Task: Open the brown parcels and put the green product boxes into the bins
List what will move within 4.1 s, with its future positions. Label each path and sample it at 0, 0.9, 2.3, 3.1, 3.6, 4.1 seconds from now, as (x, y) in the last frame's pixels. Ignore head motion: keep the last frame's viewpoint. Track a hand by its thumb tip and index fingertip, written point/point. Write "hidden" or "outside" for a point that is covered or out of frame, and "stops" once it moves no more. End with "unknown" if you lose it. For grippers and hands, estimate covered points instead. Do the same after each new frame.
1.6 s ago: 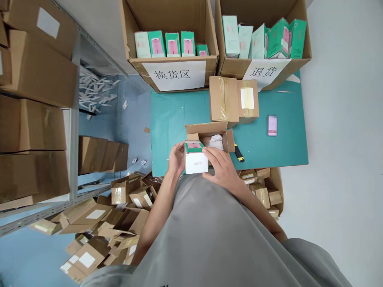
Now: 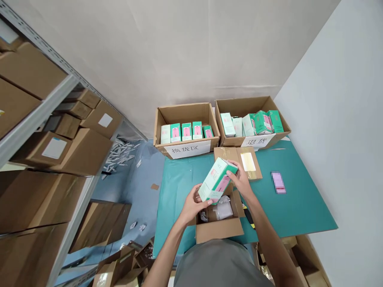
green and white product box: (217, 181) (207, 123) (209, 130) stops
open cardboard box with packing paper: (219, 219) (219, 219) (222, 199) (146, 266) outside outside
left hand: (211, 200)/(205, 186) (209, 134)/(207, 131) (200, 205)/(197, 203) outside outside (173, 234)/(171, 232)
right hand: (227, 171)/(227, 161) (209, 133)/(209, 126) (235, 200)/(231, 196) (124, 283)/(125, 282) outside (187, 229)/(186, 229)

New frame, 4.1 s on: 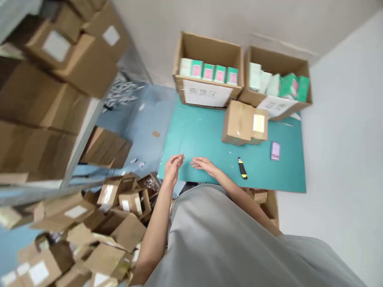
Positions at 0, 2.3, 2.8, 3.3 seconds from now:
long brown parcel with white label: (238, 122) (209, 153) (209, 154) (209, 157)
left hand: (182, 156)/(179, 157) (188, 166)/(188, 160) (188, 158)/(190, 157) (187, 167)/(189, 164)
right hand: (191, 160)/(190, 160) (224, 168)/(224, 161) unknown

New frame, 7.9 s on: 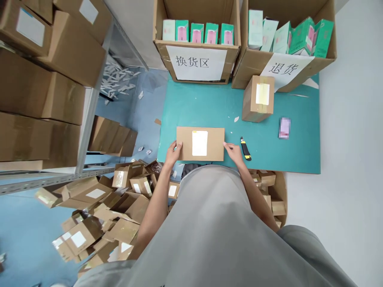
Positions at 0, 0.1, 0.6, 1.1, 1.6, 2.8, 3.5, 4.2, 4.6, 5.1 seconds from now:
long brown parcel with white label: (200, 143) (200, 142) (217, 138) (224, 138) (209, 141) (182, 139) (199, 143) (208, 140) (211, 139) (212, 140)
brown parcel with yellow-taped label: (259, 98) (259, 98) (259, 98) (259, 98) (259, 98) (259, 98) (259, 98) (259, 98) (259, 97) (223, 98)
left hand: (181, 142)/(182, 142) (183, 142)/(183, 143) (216, 147)/(208, 136) (244, 155)/(232, 138) (192, 144)/(190, 139) unknown
right hand: (224, 142)/(222, 149) (223, 140)/(222, 148) (240, 138)/(242, 148) (244, 139)/(243, 149) (233, 140)/(230, 148) (174, 168)/(172, 150) (225, 132)/(220, 137) (228, 140)/(225, 140) (246, 111)/(266, 107) (229, 119)/(237, 98)

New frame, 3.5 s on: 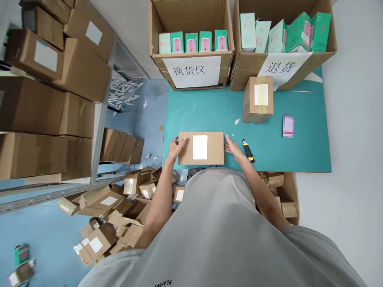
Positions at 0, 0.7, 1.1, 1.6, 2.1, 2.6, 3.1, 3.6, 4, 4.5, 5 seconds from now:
long brown parcel with white label: (201, 148) (209, 145) (212, 143) (213, 145) (213, 144) (218, 145) (231, 148) (231, 147) (231, 148) (230, 148) (225, 147)
brown parcel with yellow-taped label: (259, 99) (259, 99) (258, 97) (221, 101) (224, 92) stops
black and yellow utility knife: (248, 151) (248, 151) (248, 151) (248, 151) (248, 151) (250, 152) (244, 141) (214, 152) (214, 149) (261, 139) (264, 141)
left hand: (185, 138)/(180, 136) (189, 150)/(186, 147) (197, 137)/(191, 129) (198, 136)/(194, 130) (199, 136)/(194, 130) (207, 138)/(200, 131) (221, 159)/(213, 143) (221, 160)/(213, 142) (220, 159)/(213, 142) (219, 158)/(212, 142) (212, 157)/(204, 142)
right hand: (226, 135)/(222, 140) (229, 144)/(227, 143) (245, 113)/(266, 107) (229, 122)/(235, 100) (235, 111)/(246, 99) (249, 152)/(251, 147) (246, 139)/(243, 135) (220, 151)/(217, 148) (221, 150)/(219, 149) (264, 139)/(260, 140) (261, 143)/(261, 143)

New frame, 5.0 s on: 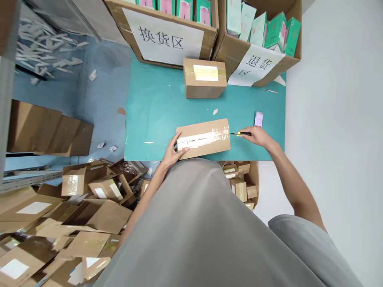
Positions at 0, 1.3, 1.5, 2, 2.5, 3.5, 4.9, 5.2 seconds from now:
long brown parcel with white label: (203, 139) (207, 127) (207, 127) (206, 125) (207, 126) (203, 131) (197, 132) (199, 133)
black and yellow utility knife: (244, 133) (232, 125) (213, 132) (192, 138) (192, 139) (228, 134) (224, 131) (226, 142)
left hand: (189, 148)/(181, 131) (184, 119)/(184, 113) (187, 119)/(184, 114) (187, 121)/(183, 115) (185, 121)/(181, 112) (198, 122)/(199, 115) (218, 131)/(217, 122) (218, 131)/(217, 122)
right hand: (238, 136)/(237, 136) (230, 126)/(230, 119) (212, 136)/(212, 125) (195, 141)/(192, 129) (195, 148)/(192, 133) (226, 135)/(223, 131) (222, 140)/(222, 129) (225, 151)/(225, 141)

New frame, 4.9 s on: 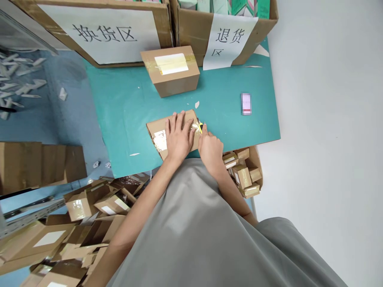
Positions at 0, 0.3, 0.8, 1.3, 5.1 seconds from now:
long brown parcel with white label: (175, 135) (177, 135) (165, 138) (159, 144) (189, 131)
black and yellow utility knife: (200, 128) (206, 140) (220, 130) (193, 135) hidden
left hand: (197, 129)/(195, 118) (198, 128)/(194, 117) (174, 135)/(170, 121) (119, 155)/(120, 139) (167, 131)/(165, 124)
right hand: (204, 136)/(203, 124) (210, 147)/(209, 136) (214, 135)/(213, 137) (187, 135)/(194, 141) unknown

